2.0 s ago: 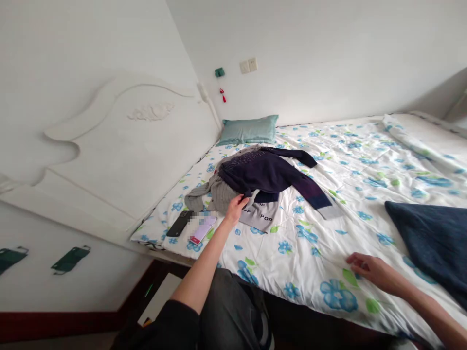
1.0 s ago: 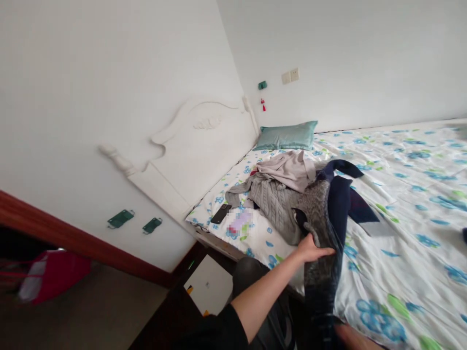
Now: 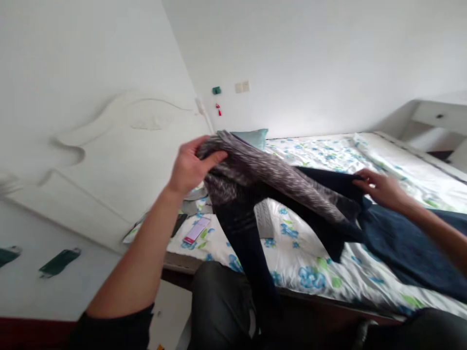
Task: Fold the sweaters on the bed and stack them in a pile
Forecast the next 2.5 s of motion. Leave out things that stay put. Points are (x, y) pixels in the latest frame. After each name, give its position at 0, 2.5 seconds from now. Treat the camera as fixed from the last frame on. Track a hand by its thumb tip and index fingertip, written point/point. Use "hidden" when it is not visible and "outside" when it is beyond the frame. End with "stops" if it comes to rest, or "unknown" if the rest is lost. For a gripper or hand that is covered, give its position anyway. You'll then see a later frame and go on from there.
navy sweater with speckled gray yoke: (274, 185) (306, 224)
left hand: (232, 151)/(223, 149) (243, 144)/(243, 132)
right hand: (352, 183)/(351, 185) (388, 134)/(398, 124)

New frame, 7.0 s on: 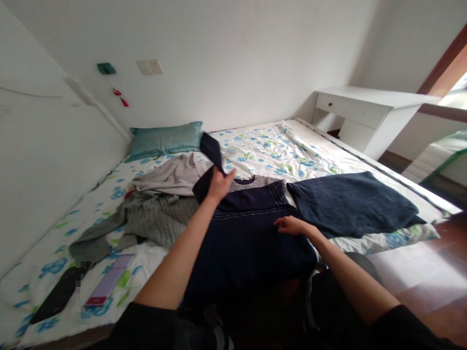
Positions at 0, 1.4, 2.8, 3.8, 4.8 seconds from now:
navy sweater with speckled gray yoke: (250, 233) (250, 240) (249, 243) (251, 229) (252, 235)
right hand: (280, 231)/(273, 226) (285, 190)/(285, 188) (275, 181)/(276, 170) (304, 242)/(306, 234) (283, 187)/(286, 186)

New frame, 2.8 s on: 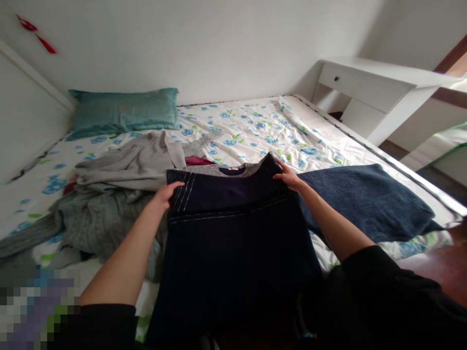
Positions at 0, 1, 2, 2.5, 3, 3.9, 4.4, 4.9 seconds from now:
navy sweater with speckled gray yoke: (237, 248) (240, 235) (241, 241) (237, 241) (238, 240) (246, 258) (245, 264) (243, 263)
left hand: (189, 179)/(186, 185) (177, 298)/(176, 281) (180, 192)/(174, 194) (185, 179)/(180, 181) (186, 171)/(174, 172) (172, 287)/(172, 272) (171, 295)/(169, 278) (190, 244)/(186, 245)
right hand: (272, 175)/(273, 160) (309, 258)/(308, 244) (282, 182)/(284, 181) (269, 164)/(270, 162) (267, 164)/(270, 157) (299, 229)/(299, 218) (301, 234)/(302, 222) (287, 221)/(291, 224)

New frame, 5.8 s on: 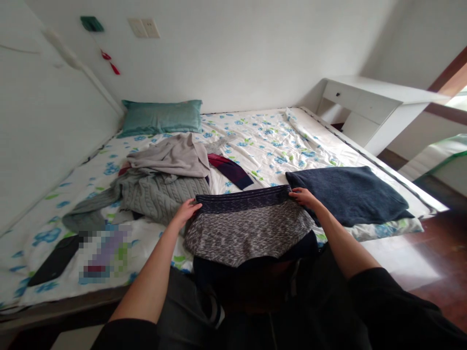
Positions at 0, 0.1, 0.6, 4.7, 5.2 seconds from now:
navy sweater with speckled gray yoke: (250, 228) (249, 229) (250, 230) (258, 238) (351, 174)
left hand: (204, 203)/(199, 199) (206, 210)/(200, 206) (201, 226)/(194, 220) (193, 215)/(195, 215) (298, 185)/(294, 188)
right hand: (286, 195)/(289, 193) (286, 200)/(289, 199) (292, 207)/(292, 199) unknown

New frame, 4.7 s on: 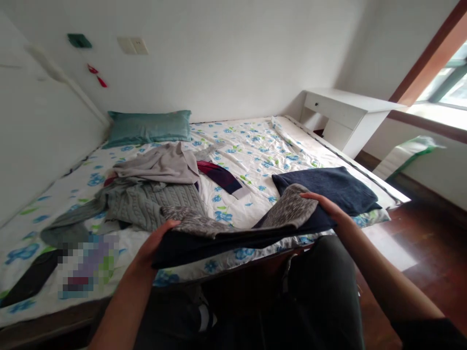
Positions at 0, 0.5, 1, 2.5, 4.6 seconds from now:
navy sweater with speckled gray yoke: (244, 236) (323, 173) (320, 192) (329, 191) (329, 191)
light gray ribbed sweater: (161, 163) (161, 163) (161, 163) (161, 163) (228, 240)
left hand: (182, 217)/(184, 218) (280, 186)/(277, 188) (241, 221)/(240, 216) (193, 213)/(195, 211) (198, 217)/(197, 204)

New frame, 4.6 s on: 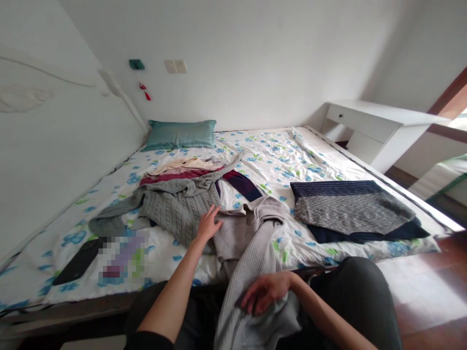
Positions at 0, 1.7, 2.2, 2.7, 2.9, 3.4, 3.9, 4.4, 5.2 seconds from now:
light gray ribbed sweater: (252, 248) hidden hidden (242, 196) (250, 221) (250, 225) stops

